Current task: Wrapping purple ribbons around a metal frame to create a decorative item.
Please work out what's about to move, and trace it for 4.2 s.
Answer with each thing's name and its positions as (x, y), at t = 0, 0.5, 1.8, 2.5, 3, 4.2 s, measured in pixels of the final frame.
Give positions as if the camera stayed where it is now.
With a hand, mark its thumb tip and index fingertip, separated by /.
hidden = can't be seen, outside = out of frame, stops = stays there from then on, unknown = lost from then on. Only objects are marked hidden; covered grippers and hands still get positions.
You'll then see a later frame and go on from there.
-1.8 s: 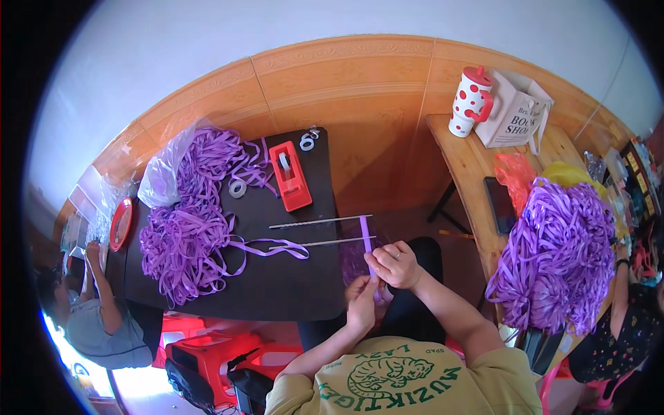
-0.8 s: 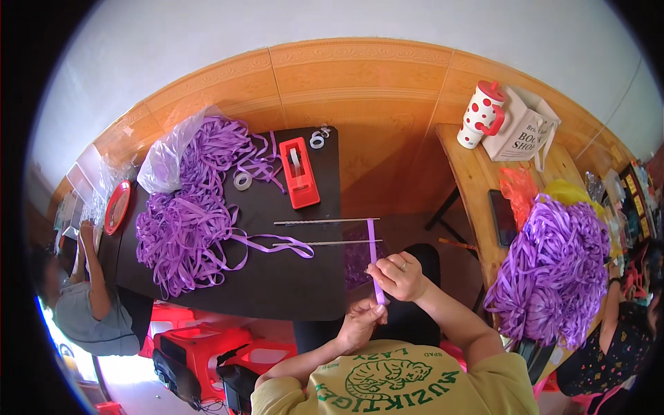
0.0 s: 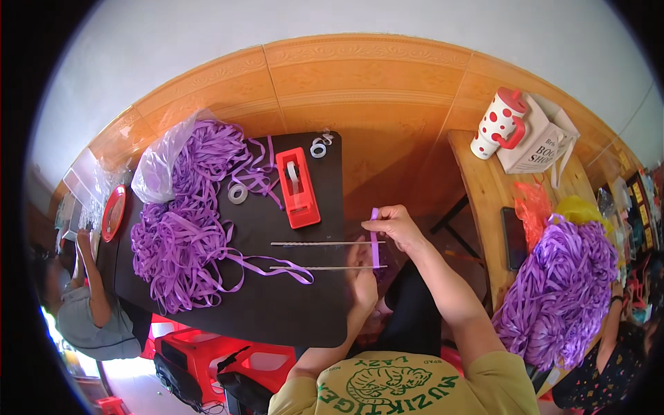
purple ribbon loop: (375, 241) (372, 253) (374, 257) (377, 259) (382, 270) (382, 262)
small piece of clear tape: hidden hidden hidden hidden (304, 186) (332, 207)
left hand: (372, 252)/(370, 240) (374, 256)/(378, 248) (355, 264)/(378, 263) (356, 259)/(385, 260) (362, 258)/(386, 255) (363, 258)/(387, 259)
right hand: (365, 223)/(373, 226) (383, 258)/(380, 253) (375, 275)/(370, 280) (383, 233)/(379, 235) (305, 189)/(309, 196) (334, 216)/(339, 216)

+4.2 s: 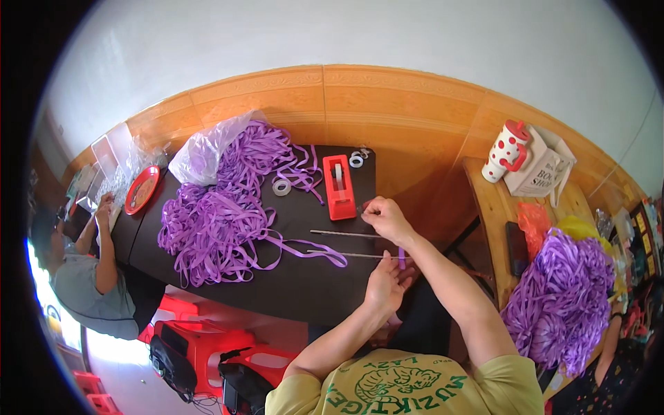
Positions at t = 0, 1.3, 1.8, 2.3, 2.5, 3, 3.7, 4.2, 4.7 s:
left hand: (386, 253)/(406, 257) (386, 243)/(390, 248) (386, 248)/(388, 249) (385, 248)/(388, 250) (385, 249)/(387, 249) (385, 255)/(390, 254) (394, 254)/(397, 254) (399, 254)/(401, 251) (401, 252)/(402, 251)
right hand: (362, 216)/(367, 217) (395, 246)/(396, 250) (402, 246)/(408, 253) (406, 252)/(401, 253) (404, 251)/(401, 253) (392, 254)/(388, 255) (391, 251)/(383, 252) (411, 245)/(401, 245) (398, 236)/(390, 235)

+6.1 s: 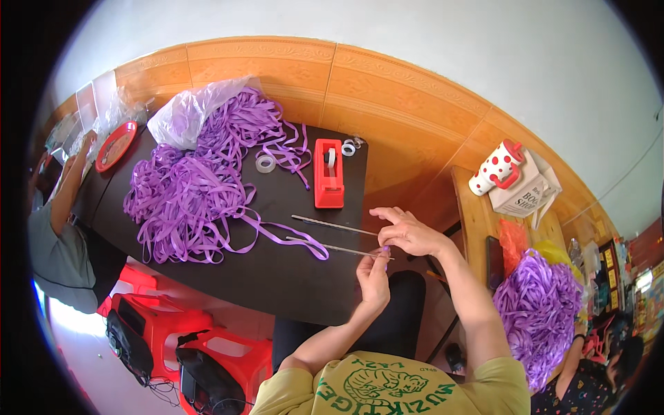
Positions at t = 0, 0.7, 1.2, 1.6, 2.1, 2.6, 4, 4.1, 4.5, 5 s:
purple ribbon loop: (385, 252) (380, 249) (380, 255) (382, 252) (403, 254) hidden hidden hidden hidden hidden
purple ribbon loop: (298, 238) (298, 238) (298, 238) (298, 238) (298, 238) (298, 238) (298, 238) (298, 238) (298, 238) (278, 234)
left hand: (385, 251)/(387, 251) (377, 254)/(381, 253) (376, 255)/(383, 259) (391, 317)/(389, 322) (325, 361)/(345, 346) outside (474, 398)/(506, 366) outside/(433, 409) outside (270, 339)/(266, 325)
right hand: (389, 242)/(388, 244) (386, 242)/(388, 233) (389, 240)/(384, 239) (381, 245)/(388, 232) (404, 244)/(410, 238) (377, 268)/(375, 269) (381, 283)/(382, 280) (382, 285)/(382, 283) (391, 288)/(392, 286) (306, 256)/(306, 243)

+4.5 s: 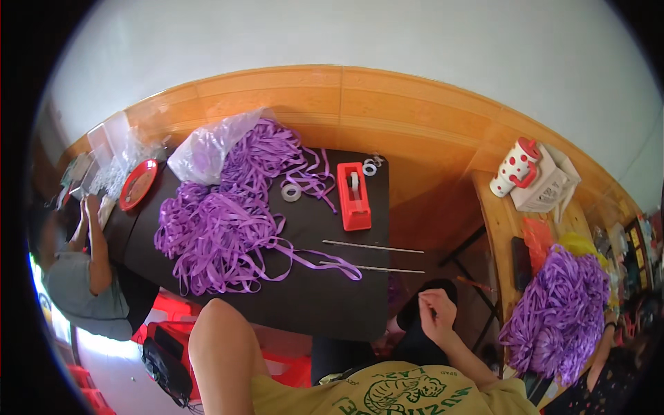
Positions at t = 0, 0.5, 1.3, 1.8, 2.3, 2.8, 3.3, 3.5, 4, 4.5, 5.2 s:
purple ribbon loop: (330, 261) (311, 261) (316, 261) (378, 292) (390, 282) (398, 297) (438, 297) (437, 287) (430, 286) (434, 292) (418, 285)
left hand: outside (311, 360)/(307, 347) (333, 319)/(329, 304) (331, 292)/(333, 287) (333, 285)/(332, 274) (387, 306)/(390, 297) (432, 316)/(428, 301) (430, 299)/(433, 295) (429, 294)/(434, 294) (431, 287)/(438, 290) (410, 283)/(418, 279)
right hand: (423, 301)/(423, 299) (339, 278)/(339, 267) (347, 276)/(345, 270) (430, 291)/(433, 295) (458, 276)/(454, 276) (426, 301)/(428, 281) (442, 285)/(440, 276) (439, 269)/(440, 259) (432, 270)/(431, 264) (440, 280)/(439, 273) (433, 288)/(430, 287)

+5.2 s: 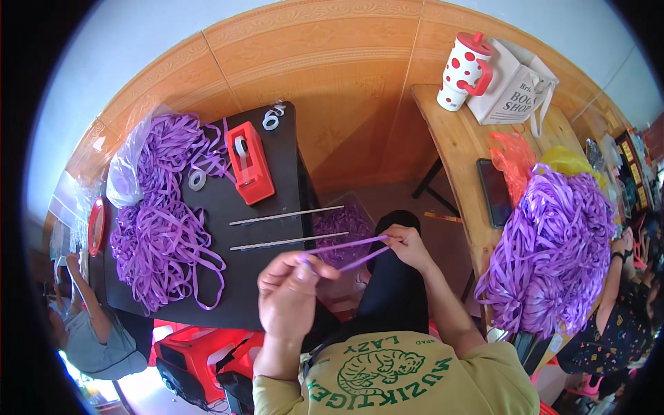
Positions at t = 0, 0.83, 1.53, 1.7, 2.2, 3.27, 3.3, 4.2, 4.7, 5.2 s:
purple ribbon loop: (348, 249) (348, 264) (334, 250) (330, 247) (322, 261) (325, 249) (324, 253) (319, 259) (315, 256) (331, 259)
left hand: (302, 267)/(311, 260) (339, 272)/(349, 267) (299, 259)/(313, 255) (287, 259)/(303, 255) (273, 274)/(283, 267) (283, 285)/(287, 258) (283, 283)/(286, 255) (286, 247)/(278, 214) (290, 243)/(272, 224) (294, 236)/(297, 223)
right hand: (386, 238)/(382, 237) (367, 262)/(360, 239) (364, 250)/(361, 248) (363, 249)/(361, 248) (370, 245)/(364, 246) (377, 250)/(373, 247) (376, 252)/(372, 250) (370, 288)/(366, 282) (370, 286)/(367, 279) (377, 283)/(374, 277)

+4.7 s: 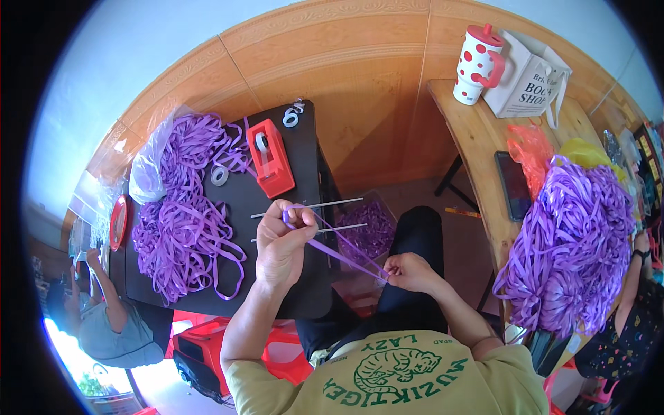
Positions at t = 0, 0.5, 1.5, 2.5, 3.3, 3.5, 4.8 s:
purple ribbon loop: (336, 247) (351, 251) (375, 282) (384, 286) (385, 264) (384, 234) (367, 250)
left hand: (311, 231)/(293, 213) (314, 224)/(318, 211) (371, 289)/(383, 287) (379, 288)/(384, 294) (383, 274)/(390, 271) (386, 250)/(391, 248) (369, 252)/(373, 251)
right hand: (390, 280)/(388, 273) (398, 277)/(395, 271) (389, 282)/(375, 269) (388, 290)/(387, 281) (389, 248)/(384, 244) (387, 212)/(380, 205) (373, 302)/(368, 304)

